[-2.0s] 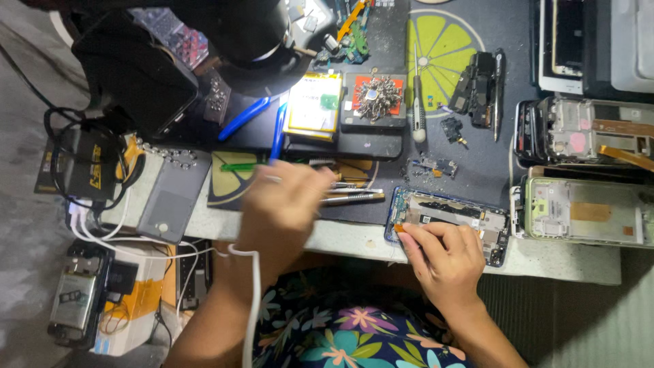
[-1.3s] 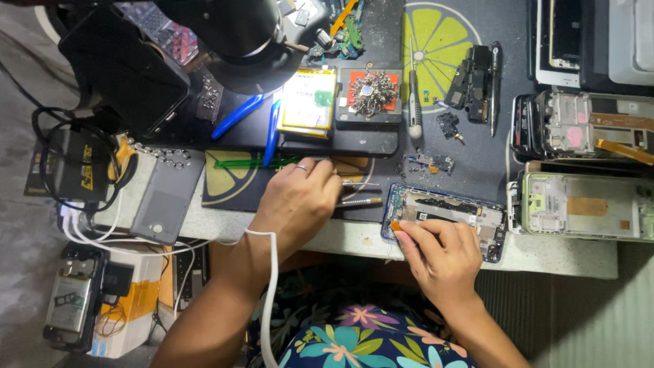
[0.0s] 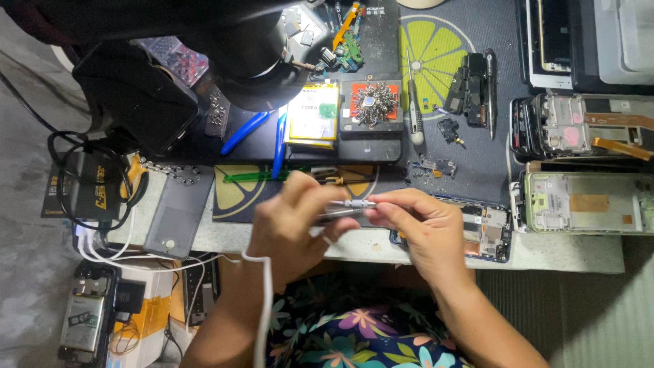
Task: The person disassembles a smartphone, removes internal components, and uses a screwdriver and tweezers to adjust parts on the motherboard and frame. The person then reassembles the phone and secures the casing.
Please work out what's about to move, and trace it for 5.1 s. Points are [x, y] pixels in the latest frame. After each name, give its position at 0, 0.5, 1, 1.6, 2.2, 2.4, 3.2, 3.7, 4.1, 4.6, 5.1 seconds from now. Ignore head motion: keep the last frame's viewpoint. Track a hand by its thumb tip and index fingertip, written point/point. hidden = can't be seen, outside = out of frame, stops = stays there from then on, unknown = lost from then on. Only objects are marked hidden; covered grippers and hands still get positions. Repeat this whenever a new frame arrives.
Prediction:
opened blue smartphone frame: [460, 227] [460, 227] [455, 218] [452, 217] [449, 219] [447, 218] [447, 217] [450, 216] stops
silver metal tweezers: [335, 214] [313, 215] [338, 280] [364, 263] [369, 269] [368, 268] [383, 271] [381, 269] [370, 270] [378, 272] [386, 272]
silver screwdriver with red cap: [347, 203] [326, 197] [312, 198] stops
left hand: [353, 222]/[340, 195] [300, 201]/[317, 189] [376, 271]/[361, 232] [379, 248]/[382, 240] [378, 262]/[380, 253] [378, 264]/[381, 252] [396, 263]/[393, 255] [394, 257]/[389, 251] [383, 257]/[384, 253] [390, 253]/[392, 245] [397, 266]/[394, 252]
right hand: [384, 205]/[377, 198] [437, 202]/[437, 191] [408, 257]/[409, 231] [410, 231]/[414, 223] [408, 224]/[413, 217] stops

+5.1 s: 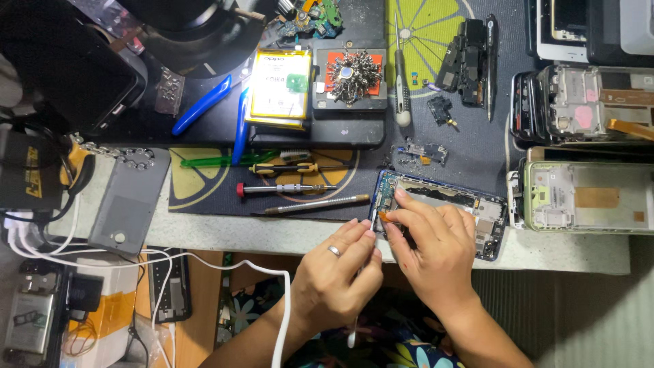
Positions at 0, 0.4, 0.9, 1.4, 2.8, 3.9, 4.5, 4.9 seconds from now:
opened blue smartphone frame: [439, 214] [441, 215] [434, 220] [434, 219] [433, 186] [434, 197] [437, 198] [442, 196]
silver metal tweezers: [364, 276] [351, 277] [271, 316] [286, 241] [357, 215] stops
blue-handled cutting pliers: [226, 109] [226, 109] [226, 109] [226, 109] [223, 116] [319, 199] [376, 142] [373, 137]
left hand: [376, 268]/[373, 253] [365, 260]/[366, 250] [305, 246]/[299, 252] [271, 237]/[291, 215] [246, 154]/[216, 115] [277, 243]/[321, 171] [380, 172]/[391, 129] [366, 173]/[386, 140]
right hand: [389, 224]/[394, 215] [386, 226]/[396, 213] [424, 218]/[425, 185] [448, 201]/[423, 177] [446, 151]/[442, 128] [494, 115]/[404, 117] [478, 121]/[412, 119] [483, 120]/[418, 118]

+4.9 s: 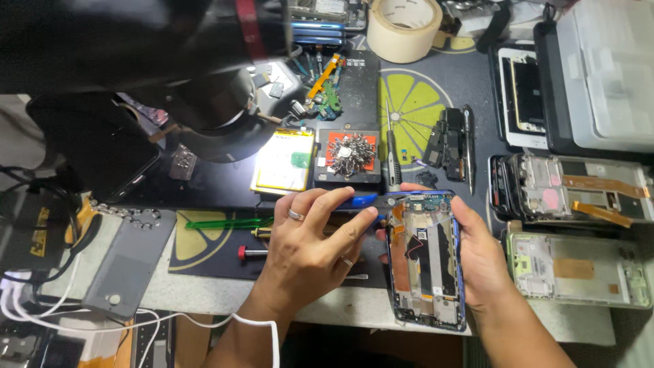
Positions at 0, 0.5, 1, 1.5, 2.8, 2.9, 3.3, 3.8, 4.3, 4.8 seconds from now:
blue-handled cutting pliers: [363, 208] [363, 209] [363, 212] [368, 217] [384, 217] [384, 220] [384, 224] [387, 224] [394, 229] [400, 230]
left hand: [357, 238]/[374, 211] [356, 242]/[375, 214] [358, 248]/[375, 217] [373, 242]/[382, 214] [394, 250]/[396, 215] [391, 253]/[397, 219] [392, 251]/[395, 221] [399, 243]/[399, 216] [403, 237]/[396, 215] [413, 246]/[411, 218]
right hand: [455, 195]/[401, 189] [453, 195]/[401, 190] [455, 195]/[401, 194] [460, 195]/[408, 190] [465, 186]/[405, 183] [469, 187]/[409, 182] [470, 184]/[408, 182] [464, 186]/[412, 178] [459, 187]/[412, 182] [467, 189]/[424, 179]

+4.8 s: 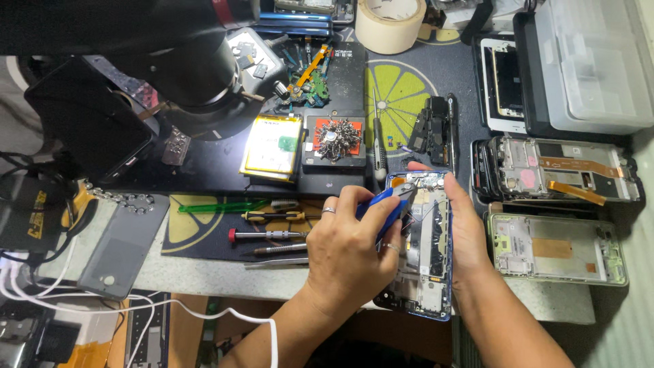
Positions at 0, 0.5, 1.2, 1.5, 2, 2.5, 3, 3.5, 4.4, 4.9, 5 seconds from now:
opened blue smartphone frame: [416, 245] [418, 251] [417, 244] [415, 240] [411, 230] [418, 226] [410, 244] [415, 248] stops
silver metal tweezers: [280, 264] [280, 264] [280, 264] [280, 264] [280, 264] [280, 264] [323, 241] [367, 217] [398, 219] [403, 206] [397, 199]
blue-handled cutting pliers: [381, 208] [373, 209] [380, 211] [330, 207] [215, 156] stops
left hand: [396, 226]/[394, 199] [386, 228]/[384, 203] [398, 226]/[395, 199] [341, 231]/[338, 200] [230, 169]/[214, 153] [265, 227]/[277, 214] [316, 270]/[313, 267] [386, 212]/[382, 201] [405, 239]/[392, 236] [402, 236]/[388, 240] [400, 215]/[386, 217]
right hand: [450, 174]/[410, 166] [443, 178]/[406, 169] [450, 176]/[415, 162] [461, 174]/[416, 157] [468, 168]/[413, 153] [477, 166]/[419, 148] [457, 171]/[408, 158] [458, 167]/[408, 163] [461, 166]/[411, 161] [453, 170]/[412, 165] [455, 171]/[411, 167]

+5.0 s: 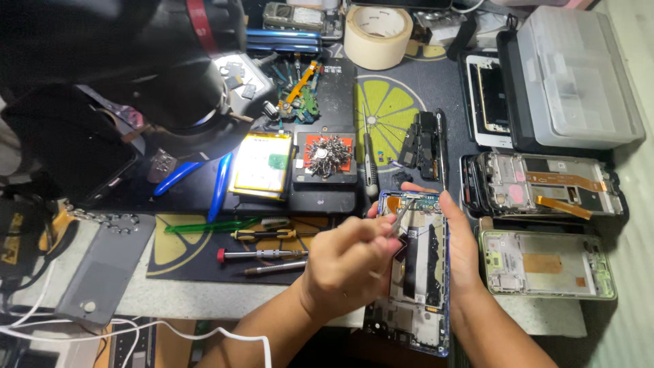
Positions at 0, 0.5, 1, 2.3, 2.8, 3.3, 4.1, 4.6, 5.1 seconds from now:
opened blue smartphone frame: [410, 272] [419, 269] [415, 271] [426, 271] [420, 271] [418, 273] [412, 274] [409, 275] [400, 267]
silver metal tweezers: [392, 227] [394, 227] [400, 233] [362, 243] [366, 241] [390, 246] [357, 248] [383, 253] [404, 236]
left hand: [395, 242]/[382, 244] [388, 247]/[384, 244] [401, 265]/[387, 268] [378, 242]/[373, 232] [371, 245]/[375, 232] [391, 263]/[386, 262] [377, 241]/[367, 240] [397, 258]/[387, 250] [407, 266]/[400, 277]
right hand: [447, 192]/[404, 188] [455, 192]/[410, 188] [448, 192]/[407, 185] [457, 188]/[410, 187] [456, 189]/[410, 188] [450, 193]/[414, 187] [469, 191]/[402, 190] [459, 190]/[398, 193] [452, 198]/[406, 188]

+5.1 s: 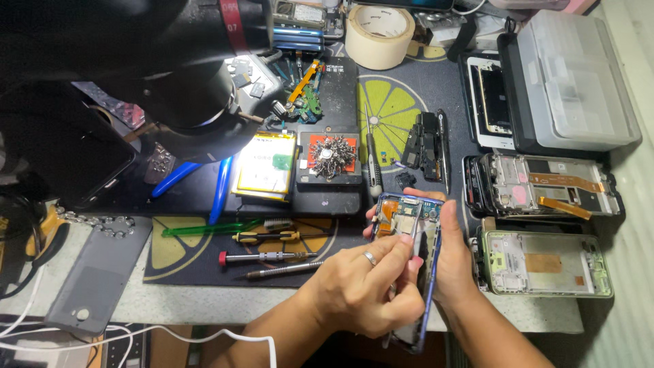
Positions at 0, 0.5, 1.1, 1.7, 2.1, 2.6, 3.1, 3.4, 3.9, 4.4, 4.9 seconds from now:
opened blue smartphone frame: [404, 270] [395, 266] [403, 269] [402, 266] [401, 269] [398, 270] [402, 268] [398, 269] [421, 267] [413, 262] [409, 269]
silver metal tweezers: [411, 240] [375, 237] [405, 246] [407, 237] [401, 228] [374, 253] [405, 241] [367, 243] [366, 254] [408, 255] [404, 248]
left hand: [414, 270]/[408, 282] [395, 233]/[377, 241] [406, 261]/[393, 266] [410, 272]/[397, 269] [397, 250]/[396, 243] [389, 245]/[378, 245] [407, 278]/[393, 271] [393, 225]/[380, 231] [398, 243]/[383, 239] [402, 275]/[412, 260] [400, 283]/[410, 254]
right hand: [456, 201]/[408, 191] [439, 207]/[408, 197] [457, 203]/[410, 191] [445, 202]/[410, 193] [443, 203]/[407, 193] [445, 198]/[405, 193] [446, 203]/[407, 191] [445, 202]/[408, 192] [478, 191]/[410, 185] [465, 189]/[404, 187] [449, 194]/[398, 193]

